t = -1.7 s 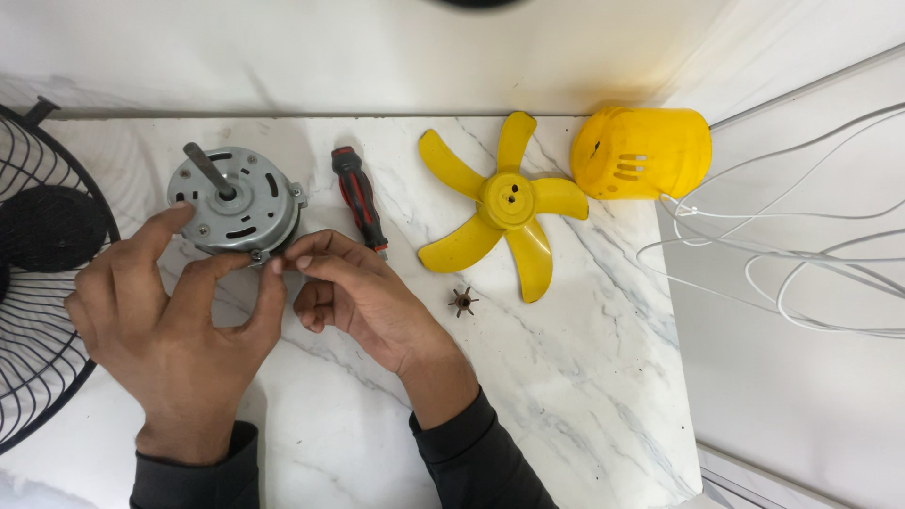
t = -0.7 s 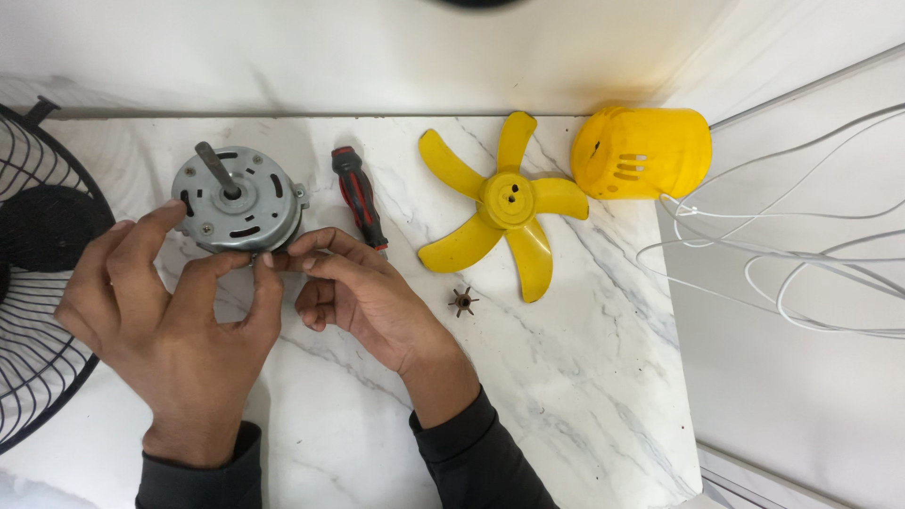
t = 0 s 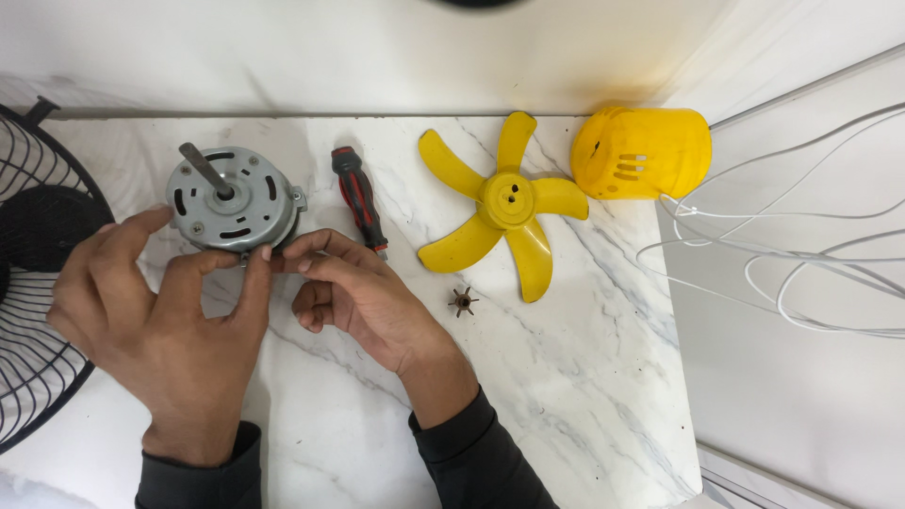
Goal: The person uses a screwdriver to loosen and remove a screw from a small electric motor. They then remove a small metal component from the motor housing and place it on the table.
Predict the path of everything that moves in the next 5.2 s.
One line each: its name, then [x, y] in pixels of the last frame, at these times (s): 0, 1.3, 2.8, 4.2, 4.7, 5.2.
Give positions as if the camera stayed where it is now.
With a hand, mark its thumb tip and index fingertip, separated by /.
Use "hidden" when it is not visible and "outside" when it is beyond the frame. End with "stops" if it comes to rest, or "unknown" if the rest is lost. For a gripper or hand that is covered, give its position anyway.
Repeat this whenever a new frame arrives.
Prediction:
left hand: [245, 275]/[220, 281] [246, 267]/[217, 283] [245, 267]/[223, 281] [231, 275]/[212, 282] [229, 282]/[210, 280] [243, 279]/[222, 278]

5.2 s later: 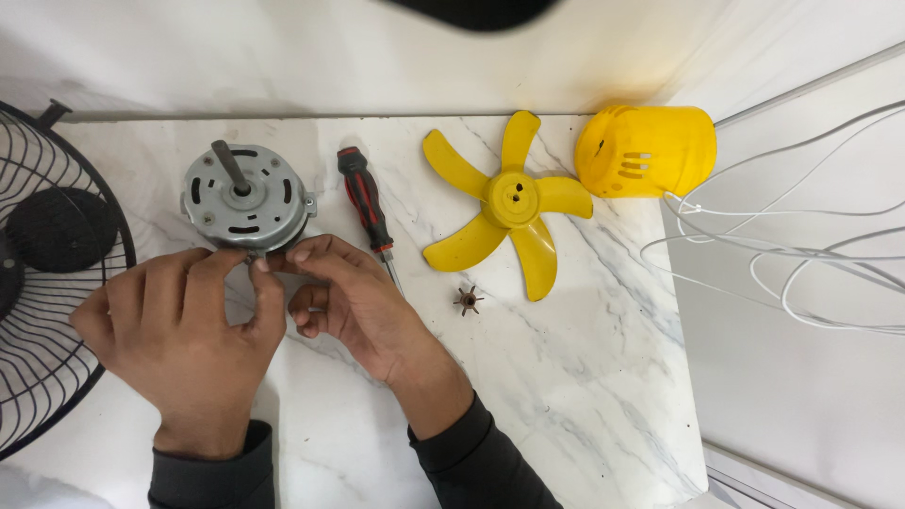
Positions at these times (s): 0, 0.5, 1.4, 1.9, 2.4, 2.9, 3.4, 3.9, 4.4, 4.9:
grey electric fan motor: [246, 199] [245, 199] [241, 197] [241, 197] [243, 194] [241, 201] [244, 203] [242, 201] [246, 202] [263, 212]
left hand: [246, 276]/[226, 275] [237, 273]/[222, 277] [239, 275]/[221, 279] [232, 274]/[218, 273] [242, 266]/[236, 265] [226, 279]/[218, 276] [231, 270]/[220, 273] [256, 265]/[241, 271] [272, 258]/[240, 265] [283, 271]/[188, 242]
right hand: [305, 252]/[298, 260] [296, 258]/[287, 259] [298, 251]/[289, 259] [297, 251]/[289, 260] [302, 249]/[293, 258] [289, 264]/[279, 267] [290, 267]/[281, 266] [295, 260]/[291, 270] [298, 244]/[297, 263] [305, 242]/[307, 273]

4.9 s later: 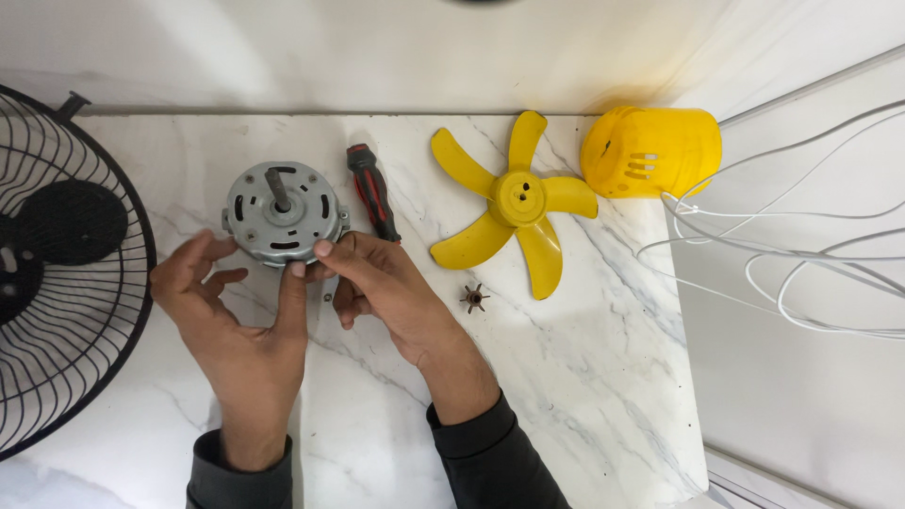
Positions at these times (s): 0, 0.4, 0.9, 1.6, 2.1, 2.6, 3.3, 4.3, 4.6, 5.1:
left hand: [301, 270]/[212, 242] [286, 265]/[218, 205] [250, 274]/[217, 206] [269, 262]/[247, 211] [277, 265]/[251, 216] [275, 269]/[252, 217] [276, 262]/[248, 205] [258, 254]/[245, 205] [279, 255]/[246, 202] [276, 258]/[252, 204]
right hand: [323, 243]/[323, 272] [316, 255]/[323, 280] [309, 264]/[307, 290] [323, 258]/[319, 280] [317, 271]/[317, 280] [327, 282]/[312, 280] [327, 275]/[320, 269] [308, 294]/[303, 289] [341, 271]/[321, 275] [372, 257]/[322, 266]

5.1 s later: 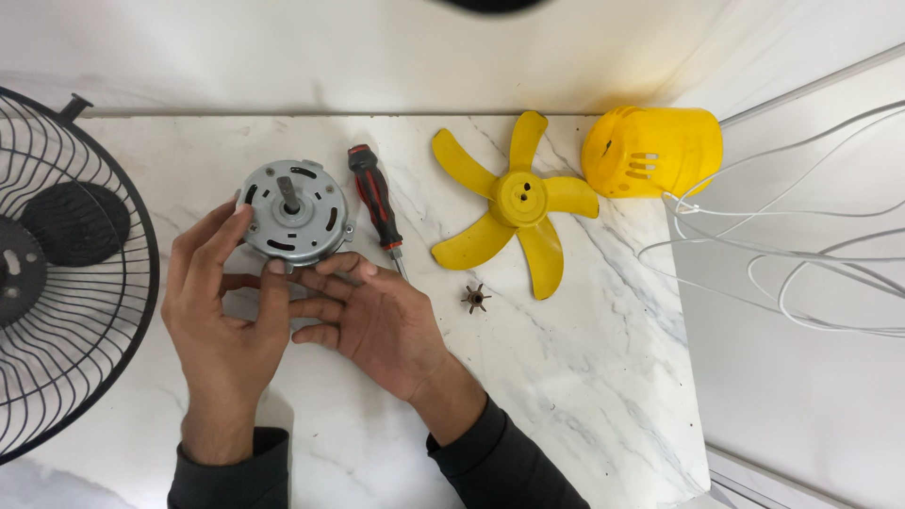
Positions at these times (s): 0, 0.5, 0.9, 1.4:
right hand: [368, 260]/[318, 270] [374, 262]/[325, 272] [372, 267]/[322, 275] [363, 285]/[321, 283]

